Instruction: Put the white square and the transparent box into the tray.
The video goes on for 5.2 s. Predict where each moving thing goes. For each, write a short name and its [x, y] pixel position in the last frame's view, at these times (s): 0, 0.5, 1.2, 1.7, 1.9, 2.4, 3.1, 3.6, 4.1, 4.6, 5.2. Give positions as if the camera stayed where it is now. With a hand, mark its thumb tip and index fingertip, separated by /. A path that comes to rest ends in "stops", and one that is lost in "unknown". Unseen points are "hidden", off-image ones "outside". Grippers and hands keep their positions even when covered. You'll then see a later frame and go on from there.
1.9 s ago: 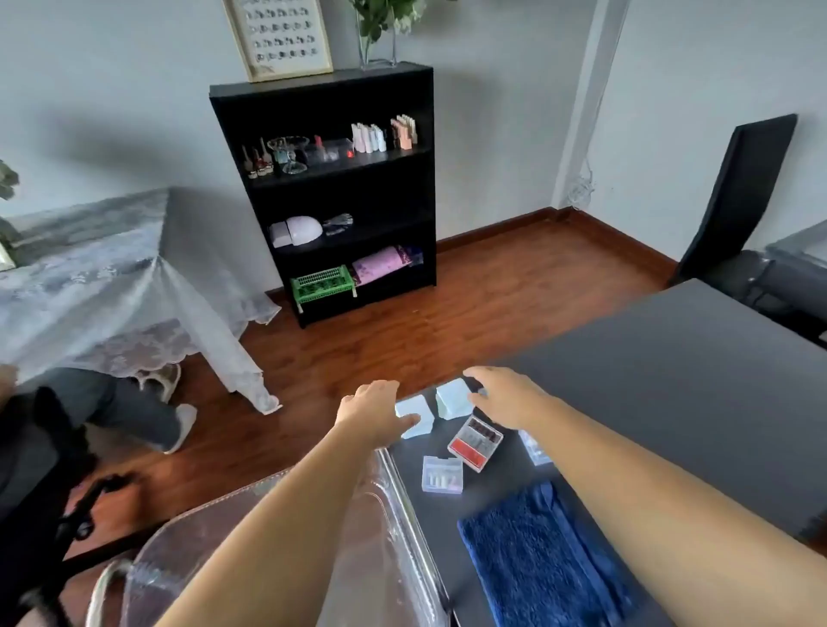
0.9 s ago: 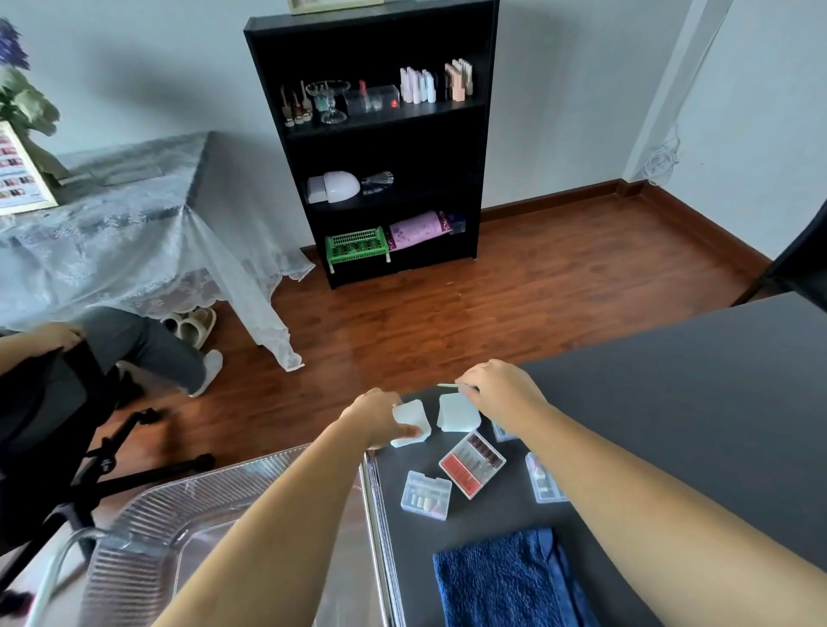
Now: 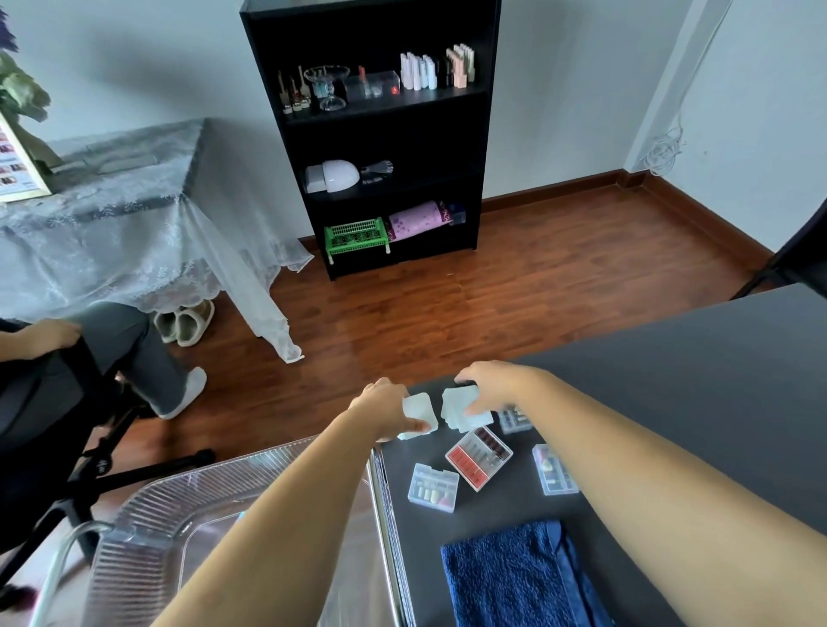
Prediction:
white square pad stack: [417, 415] [422, 420] [363, 407] [259, 484] [268, 500] [289, 505] [277, 509] [275, 512] [272, 515] [263, 510] [263, 518]
white square pad stack: [464, 407] [465, 407] [429, 395] [316, 485] [319, 528] [347, 521] [335, 529] [346, 523] [345, 523] [343, 505] [335, 497]
left hand: [428, 423]/[404, 396] [430, 431]/[408, 407] [371, 422]/[354, 388] [263, 494]/[258, 463] [266, 510]/[267, 471] [285, 512]/[286, 478] [278, 514]/[276, 481] [277, 518]/[272, 484] [275, 520]/[271, 487] [264, 517]/[260, 486] [266, 524]/[258, 490]
right hand: [468, 407]/[455, 377] [469, 411]/[460, 397] [422, 399]/[422, 375] [306, 489]/[315, 459] [309, 527]/[331, 482] [343, 520]/[371, 509] [337, 549]/[328, 496] [351, 541]/[353, 497] [341, 556]/[349, 486] [357, 517]/[345, 480] [346, 513]/[336, 456]

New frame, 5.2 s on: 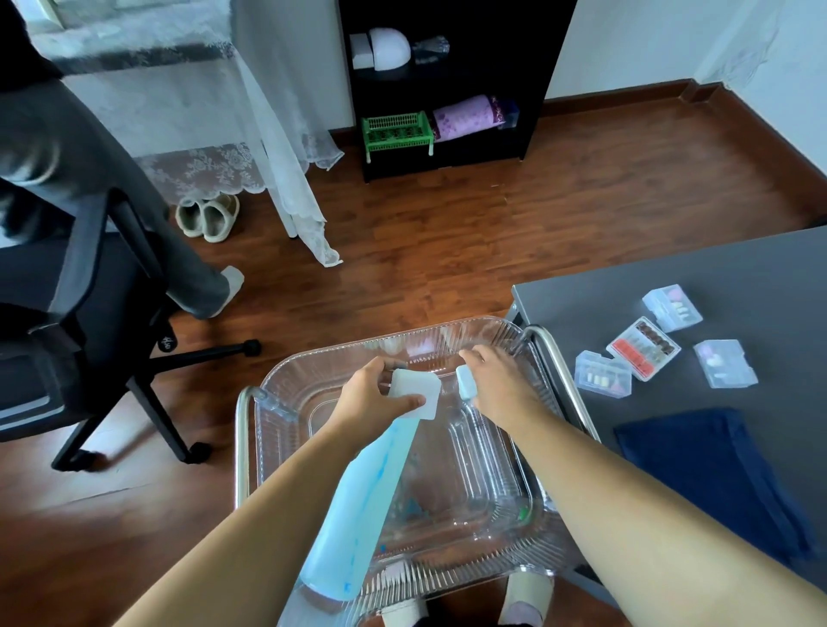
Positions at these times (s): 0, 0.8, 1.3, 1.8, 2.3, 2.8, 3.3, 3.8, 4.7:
white square pad stack: [415, 394] [479, 422] [485, 420] [490, 405] stops
clear box with red and brown contents: [643, 348] [643, 348] [643, 348] [643, 348] [643, 348] [643, 348] [627, 353] [661, 329] [478, 470]
small transparent plastic box: [603, 374] [603, 374] [603, 374] [603, 374] [603, 374] [603, 374] [599, 376] [613, 339] [395, 455]
left hand: [424, 399]/[406, 368] [487, 424]/[455, 405] [488, 416]/[457, 408] [490, 400]/[463, 384] [477, 393]/[453, 367] [607, 343]/[604, 310] [590, 385]/[587, 347] [605, 375]/[596, 331] [400, 464]/[391, 438]
right hand: [476, 398]/[462, 345] [546, 373]/[546, 325] [547, 369]/[544, 321] [546, 369]/[544, 322] [542, 371]/[547, 321] [676, 345]/[665, 312] [649, 367]/[611, 326] [655, 331]/[658, 319] [483, 459]/[481, 454]

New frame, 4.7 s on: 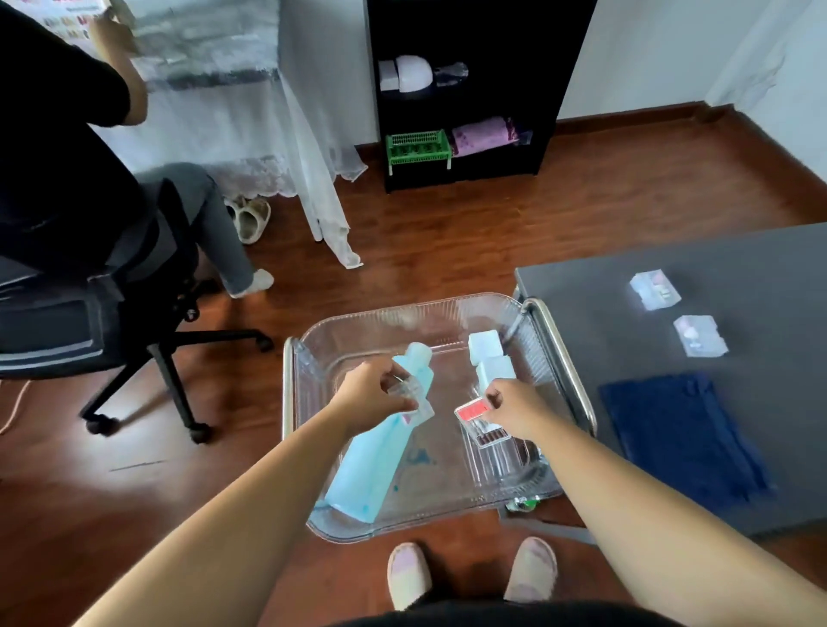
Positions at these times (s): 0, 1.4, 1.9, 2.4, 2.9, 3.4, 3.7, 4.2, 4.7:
clear box with red and brown contents: [482, 421] [495, 423] [499, 417] [505, 411] stops
small transparent plastic box: [411, 398] [422, 414] [429, 415] [472, 390] [508, 411] [507, 408] stops
left hand: [415, 407]/[407, 386] [427, 416]/[417, 395] [434, 419]/[426, 396] [473, 391]/[471, 371] [508, 405]/[495, 400] [510, 418]/[490, 406] [513, 409]/[497, 397] [483, 362]/[477, 351] [629, 270]/[624, 257]
right hand: [487, 413]/[485, 408] [507, 432]/[477, 398] [517, 418]/[489, 398] [529, 345]/[522, 324] [562, 361]/[565, 351] [558, 361]/[564, 364] [557, 361]/[565, 364] [597, 320]/[603, 335] [720, 313]/[720, 305]

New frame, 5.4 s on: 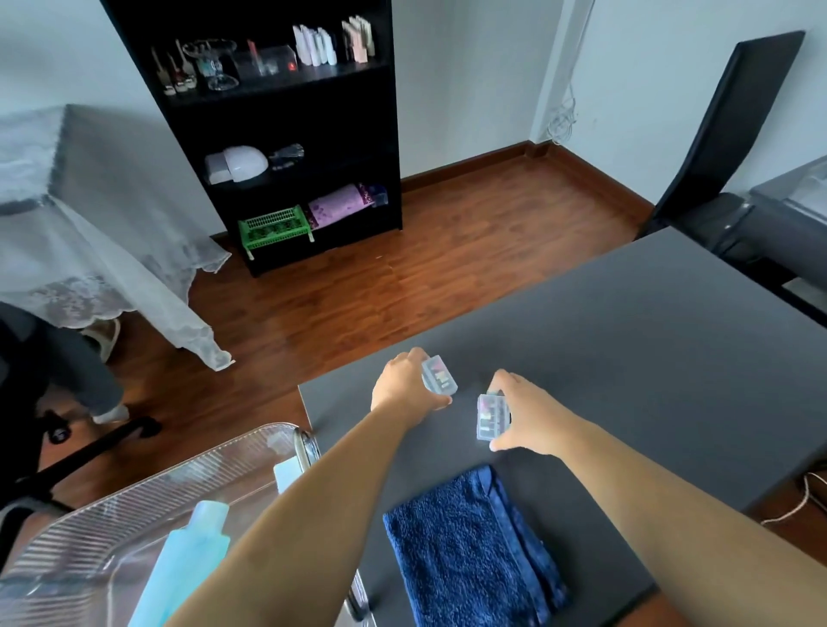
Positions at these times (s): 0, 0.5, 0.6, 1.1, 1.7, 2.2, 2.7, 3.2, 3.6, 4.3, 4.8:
small transparent plastic box: [438, 376] [346, 387] [294, 397] [158, 568] outside outside outside [208, 614] [277, 583] [335, 604] [345, 588]
small transparent plastic box: [492, 416] [432, 392] [376, 400] [222, 578] outside outside outside outside outside hidden hidden
left hand: [448, 397]/[428, 363] [370, 420]/[340, 375] [321, 429]/[290, 383] [167, 583]/[143, 556] outside/[180, 611] outside/[165, 610] outside/[161, 618] [203, 622]/[189, 593] [269, 597]/[253, 567] [333, 606]/[306, 619] [340, 602]/[321, 598]
right hand: [491, 450]/[493, 404] [426, 399]/[437, 388] [371, 407]/[380, 394] [218, 583]/[222, 547] outside/[322, 614] [304, 621]/[279, 620] [325, 623]/outside [296, 600]/[272, 608] [297, 518]/[297, 487] [321, 535]/[330, 527] [320, 537]/[330, 530]

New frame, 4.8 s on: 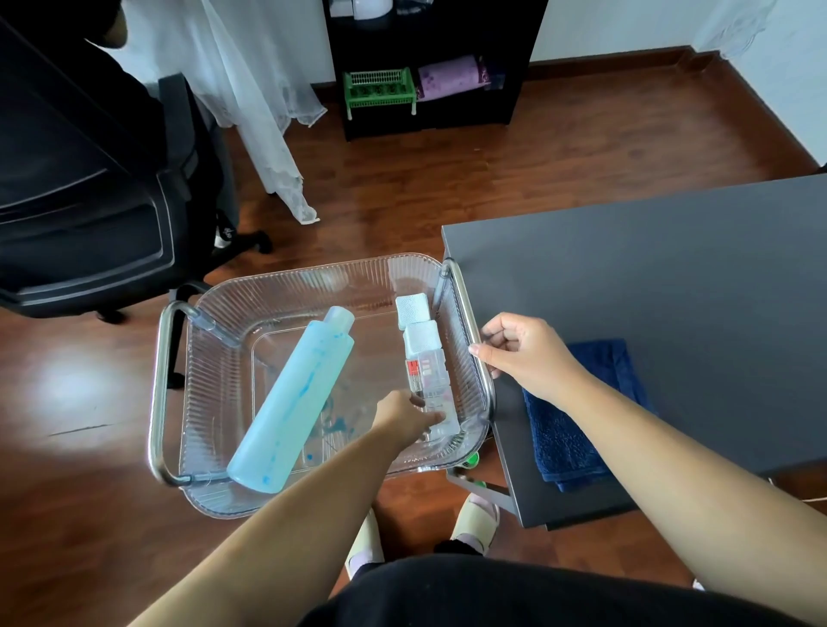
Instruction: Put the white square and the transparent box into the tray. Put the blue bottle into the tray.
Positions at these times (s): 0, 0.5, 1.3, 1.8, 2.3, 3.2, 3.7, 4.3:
light blue bottle: [292, 402] [292, 402] [292, 402] [292, 402] [292, 402] [292, 402] [290, 404] [303, 389]
left hand: [444, 415]/[422, 411] [443, 417]/[412, 406] [443, 427]/[410, 386] [435, 440]/[431, 390] [433, 439]/[429, 397] [339, 356]/[329, 330] [307, 379]/[275, 344] [313, 360]/[292, 331]
right hand: [469, 348]/[479, 344] [469, 349]/[482, 347] [469, 348]/[480, 347] [470, 349]/[481, 347] [470, 348]/[480, 347] [434, 274]/[442, 285] [332, 363]/[346, 356] [322, 338]/[330, 331]

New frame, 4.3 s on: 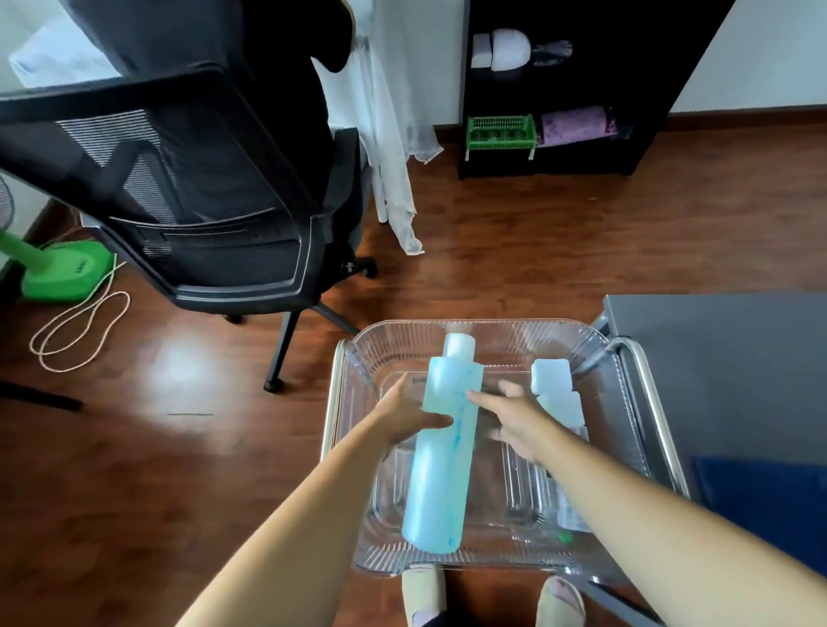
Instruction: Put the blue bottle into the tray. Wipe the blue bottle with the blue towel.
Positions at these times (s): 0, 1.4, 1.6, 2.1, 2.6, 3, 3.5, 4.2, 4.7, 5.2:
light blue bottle: [443, 446] [498, 441] [498, 441] [498, 441] [498, 441] [498, 441] [475, 450] [463, 439] stops
dark blue towel: [765, 511] [765, 511] [765, 511] [767, 548] [790, 539] [722, 395] [540, 372] [499, 413] [494, 424] [493, 423]
left hand: [456, 417]/[433, 380] [656, 394]/[641, 286] [786, 456]/[795, 362] [763, 551]/[755, 460] [825, 504]/outside [718, 369]/[733, 358] [471, 413]/[463, 339] [457, 404]/[465, 343] [460, 408]/[463, 347] [457, 402]/[472, 338]
right hand: [464, 393]/[469, 386] [685, 386]/[696, 350] outside [815, 573]/outside [803, 532]/[826, 460] [740, 400]/[772, 394] [558, 382]/[549, 357] [505, 370]/[491, 382] [489, 400]/[480, 382] [491, 375]/[490, 385]

